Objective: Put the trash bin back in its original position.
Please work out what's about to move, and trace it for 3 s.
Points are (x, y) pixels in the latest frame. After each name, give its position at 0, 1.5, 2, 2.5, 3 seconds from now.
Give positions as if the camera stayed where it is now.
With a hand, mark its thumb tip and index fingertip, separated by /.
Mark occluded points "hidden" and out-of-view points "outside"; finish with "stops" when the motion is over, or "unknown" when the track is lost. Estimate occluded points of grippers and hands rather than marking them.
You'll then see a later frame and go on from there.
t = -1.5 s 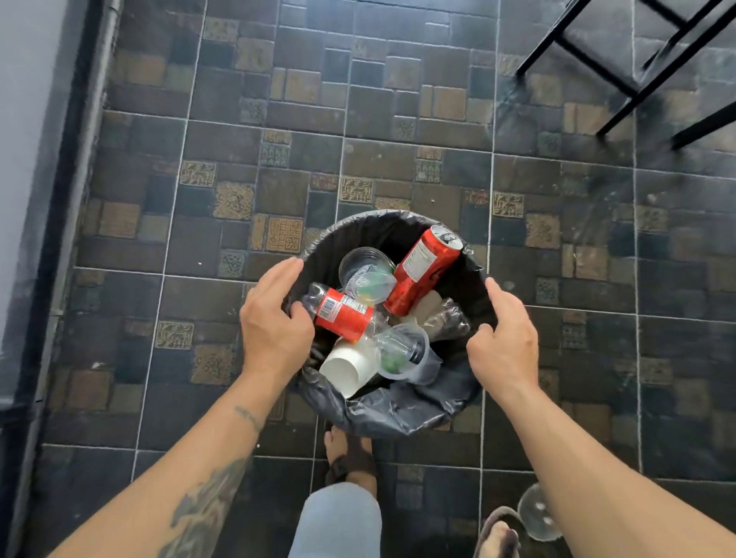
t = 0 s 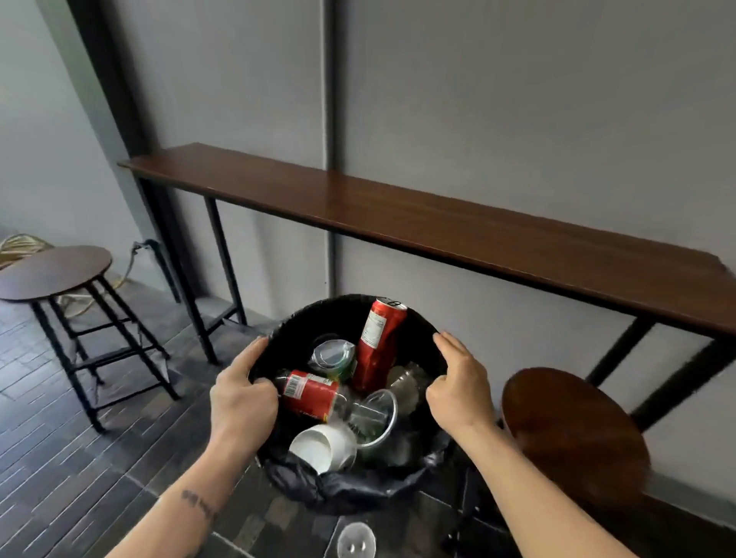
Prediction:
round trash bin with black liner and trash: (354, 403) outside outside (688, 519) (655, 520)
left hand: (260, 389)/(270, 336) outside outside (645, 497)/(631, 476) (619, 504)/(602, 482)
right hand: (445, 380)/(437, 331) outside outside (734, 532)/(732, 514) (690, 528)/(690, 513)

